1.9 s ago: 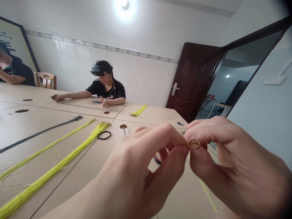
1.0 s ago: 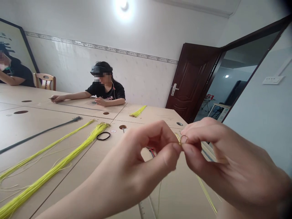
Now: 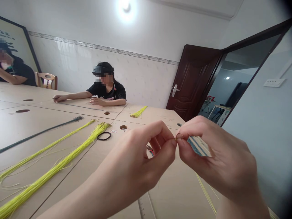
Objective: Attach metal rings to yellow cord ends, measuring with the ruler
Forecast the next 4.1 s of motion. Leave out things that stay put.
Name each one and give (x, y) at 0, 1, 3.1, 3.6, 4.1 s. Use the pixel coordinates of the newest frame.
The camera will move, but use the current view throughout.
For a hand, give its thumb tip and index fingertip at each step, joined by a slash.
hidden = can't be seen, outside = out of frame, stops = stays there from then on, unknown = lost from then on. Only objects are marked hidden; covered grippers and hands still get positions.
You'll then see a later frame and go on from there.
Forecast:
yellow cord with metal ring: (177, 139) (150, 148) (118, 206) (127, 195) (140, 170)
clear plastic ruler: (146, 206) (146, 206) (146, 206) (182, 139) (168, 148)
left hand: (173, 142)/(172, 157) (149, 140)/(147, 149) (119, 135)/(119, 141) (140, 157)/(138, 164) (140, 170)/(138, 180)
right hand: (179, 141)/(181, 146) (164, 141)/(165, 148) unknown

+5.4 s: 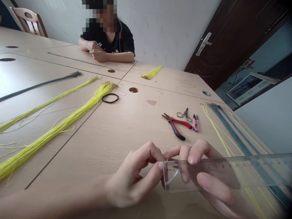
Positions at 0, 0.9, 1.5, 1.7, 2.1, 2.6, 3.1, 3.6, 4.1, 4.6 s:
yellow cord with metal ring: (166, 162) (166, 167) (142, 175) (142, 176) (143, 177) (148, 179) (152, 184) (152, 185) (151, 189) (148, 192)
clear plastic ruler: (233, 172) (235, 170) (172, 135) (166, 142) (165, 143) (160, 140) stops
left hand: (161, 165)/(161, 175) (162, 164)/(162, 172) (155, 136)/(152, 145) (156, 137)/(153, 147) (157, 137)/(154, 148) (167, 148)/(161, 157) (168, 152)/(162, 161) (165, 153)/(160, 161) (166, 157)/(163, 165) (167, 160)/(163, 166)
right hand: (198, 175)/(198, 169) (201, 172)/(197, 167) (169, 158)/(173, 178) (167, 161)/(174, 182) (167, 163)/(174, 182) (172, 146)/(175, 162) (172, 156)/(170, 164) (175, 151)/(173, 162) (173, 155)/(176, 168) (177, 150)/(173, 170)

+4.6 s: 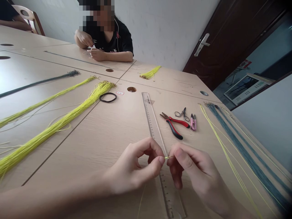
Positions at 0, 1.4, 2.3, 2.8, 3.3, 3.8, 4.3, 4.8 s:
yellow cord with metal ring: (144, 190) (141, 193) (140, 194) stops
right hand: (174, 148)/(170, 168) (170, 154)/(174, 171) (168, 155)/(172, 171) (169, 156)/(172, 171) (169, 157)/(172, 173) (169, 157)/(171, 173) (171, 156)/(172, 173) (174, 154)/(169, 170)

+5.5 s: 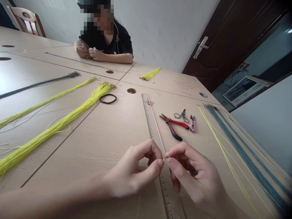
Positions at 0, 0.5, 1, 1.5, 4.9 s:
yellow cord with metal ring: (140, 198) (139, 199) (166, 159) (165, 160) (219, 169)
left hand: (163, 161)/(158, 168) (163, 163)/(159, 169) (163, 165)/(158, 172) (160, 175)/(157, 178) unknown
right hand: (168, 157)/(167, 164) (166, 160)/(165, 165) (171, 141)/(174, 147) (167, 132)/(169, 136) (213, 142)/(209, 134)

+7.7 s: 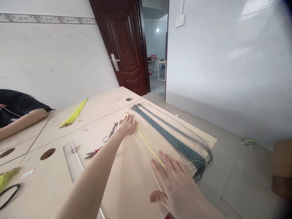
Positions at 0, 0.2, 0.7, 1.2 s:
thin bundle of yellow cords: (151, 150) (151, 151) (151, 157) (152, 156)
right hand: (146, 196)/(152, 162) (149, 210)/(156, 182) unknown

